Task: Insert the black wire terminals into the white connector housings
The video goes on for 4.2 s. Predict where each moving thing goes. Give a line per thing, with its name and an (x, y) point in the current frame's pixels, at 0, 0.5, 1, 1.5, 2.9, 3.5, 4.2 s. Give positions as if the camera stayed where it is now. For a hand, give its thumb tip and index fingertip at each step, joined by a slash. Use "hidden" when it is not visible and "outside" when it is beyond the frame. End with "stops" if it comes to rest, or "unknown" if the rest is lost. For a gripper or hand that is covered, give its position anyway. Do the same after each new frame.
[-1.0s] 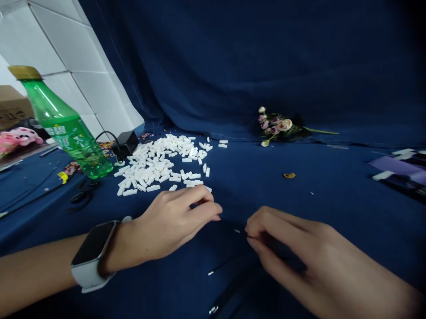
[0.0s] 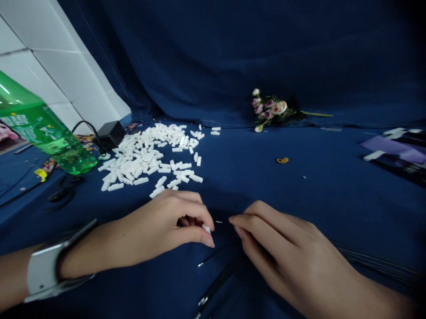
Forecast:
white connector housing: (207, 229) (210, 225) (215, 232) (222, 236) (219, 240) (221, 248) (221, 239)
black wire with metal terminal: (226, 222) (237, 223) (225, 225) (227, 228) (226, 227) (225, 236) (225, 226)
left hand: (211, 236)/(213, 241) (206, 225)/(210, 228) (214, 233)/(220, 223) (221, 233)/(223, 227) (219, 229)/(226, 230) (224, 236)/(226, 234) (222, 230)/(224, 229)
right hand: (246, 229)/(233, 232) (242, 228)/(235, 216) (243, 232)/(236, 234) (244, 232)/(240, 238) (247, 231)/(235, 233) (244, 239)/(234, 244) (240, 234)/(236, 236)

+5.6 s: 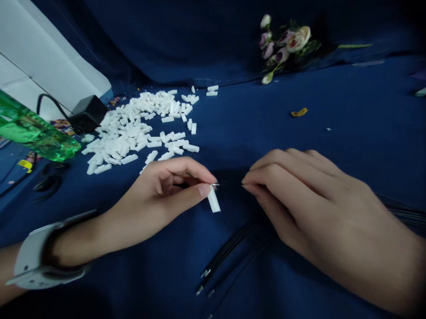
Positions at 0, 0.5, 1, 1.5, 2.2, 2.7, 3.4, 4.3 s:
white connector housing: (213, 198) (212, 199) (216, 207) (215, 214) (216, 209) (215, 204) (212, 199) (213, 201)
black wire with metal terminal: hidden hidden hidden hidden (247, 186) (299, 180) hidden hidden
black wire with metal terminal: (233, 184) (232, 188) (232, 193) (230, 198) (266, 191) (299, 185) hidden hidden
black wire with metal terminal: hidden hidden hidden (234, 277) (234, 277) (221, 299) (229, 191) (230, 195)
left hand: (216, 185)/(218, 186) (213, 184)/(219, 184) (218, 192)/(221, 194) (219, 197)/(223, 198) (219, 191)/(221, 193) (218, 200)/(219, 194) (216, 193)/(217, 188) (216, 193)/(218, 190)
right hand: (260, 187)/(249, 189) (258, 191)/(250, 195) (257, 189)/(247, 197) (254, 195)/(246, 204) (243, 229)/(240, 233) (235, 311)/(251, 293) (250, 192)/(244, 194) (252, 195)/(246, 196)

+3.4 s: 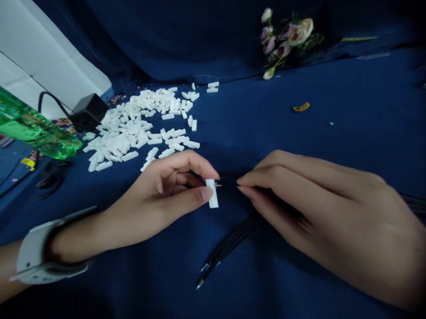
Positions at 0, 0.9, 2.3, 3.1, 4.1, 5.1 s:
white connector housing: (212, 193) (213, 195) (213, 195) (210, 193) (206, 181) (215, 190)
black wire with metal terminal: (230, 185) (231, 188) (283, 176) hidden hidden hidden
black wire with metal terminal: hidden hidden (213, 254) (225, 211) (230, 192) (230, 193)
left hand: (216, 187)/(218, 181) (217, 187)/(219, 184) (220, 187)/(222, 181) (216, 186)/(220, 173) (208, 172)/(215, 166) (222, 181)/(218, 179)
right hand: (252, 186)/(245, 188) (253, 188)/(248, 189) (235, 239)/(226, 237) (249, 220)/(241, 217) (263, 203)/(250, 203) (263, 203)/(246, 209)

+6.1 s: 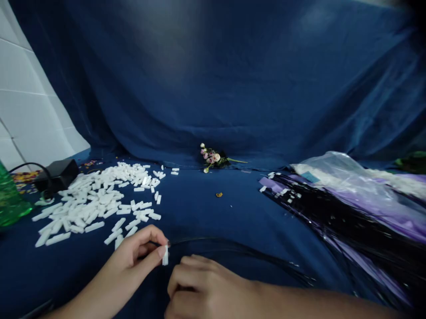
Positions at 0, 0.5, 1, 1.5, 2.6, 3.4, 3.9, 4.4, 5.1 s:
white connector housing: (165, 255) (168, 257) (165, 253) (162, 246) (163, 247) (166, 255) (164, 250) (165, 250) (162, 247)
black wire with metal terminal: hidden (173, 283) (175, 255) (174, 253) (175, 255) (173, 261) (179, 249) (179, 249) hidden
black wire with metal terminal: hidden hidden hidden hidden hidden hidden hidden (164, 315) (175, 255)
left hand: (171, 242)/(167, 249) (175, 252)/(170, 251) (171, 258)/(171, 242) (167, 249)/(169, 232) (168, 249)/(168, 234) (170, 261)/(172, 244) (168, 255)/(169, 240) (169, 252)/(170, 238) (167, 250)/(166, 238)
right hand: outside/(169, 316) (181, 277)/(180, 281) (189, 254)/(179, 261) (186, 255)/(181, 259) (183, 255)/(180, 258) (187, 259)/(180, 265) (173, 292)/(174, 317) (182, 290)/(182, 312) (183, 255)/(181, 257)

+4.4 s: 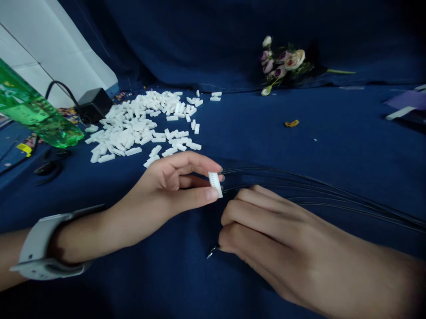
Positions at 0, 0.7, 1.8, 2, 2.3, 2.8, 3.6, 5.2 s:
white connector housing: (216, 185) (211, 181) (217, 191) (218, 192) (220, 195) (220, 190) (209, 188) (213, 185)
black wire with metal terminal: (217, 249) (232, 193) (228, 203) (227, 203) (229, 205) (229, 201) (299, 183) hidden
left hand: (222, 189)/(224, 170) (219, 185)/(217, 170) (225, 197)/(224, 181) (224, 197)/(225, 182) (227, 203)/(227, 186) (229, 198)/(226, 173) (206, 183)/(223, 188) (224, 196)/(216, 184)
right hand: (242, 233)/(240, 252) (245, 196)/(241, 197) (250, 206)/(237, 211) stops

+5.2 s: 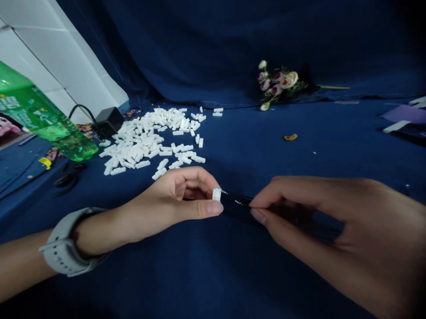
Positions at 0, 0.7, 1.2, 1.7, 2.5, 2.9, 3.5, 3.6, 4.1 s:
white connector housing: (216, 198) (215, 196) (213, 192) (214, 195) (218, 201) (218, 204) (217, 209) (218, 210) (221, 220)
black wire with metal terminal: (246, 206) (239, 233) (234, 254) (239, 228) (245, 196) (241, 200) (237, 207) (237, 207) (236, 215)
left hand: (227, 208)/(219, 197) (226, 203)/(218, 193) (224, 191)/(218, 185) (222, 197)/(219, 190) (230, 206)/(224, 196) (229, 210)/(222, 201) (230, 215)/(228, 205) (231, 216)/(227, 206) (231, 234)/(229, 217)

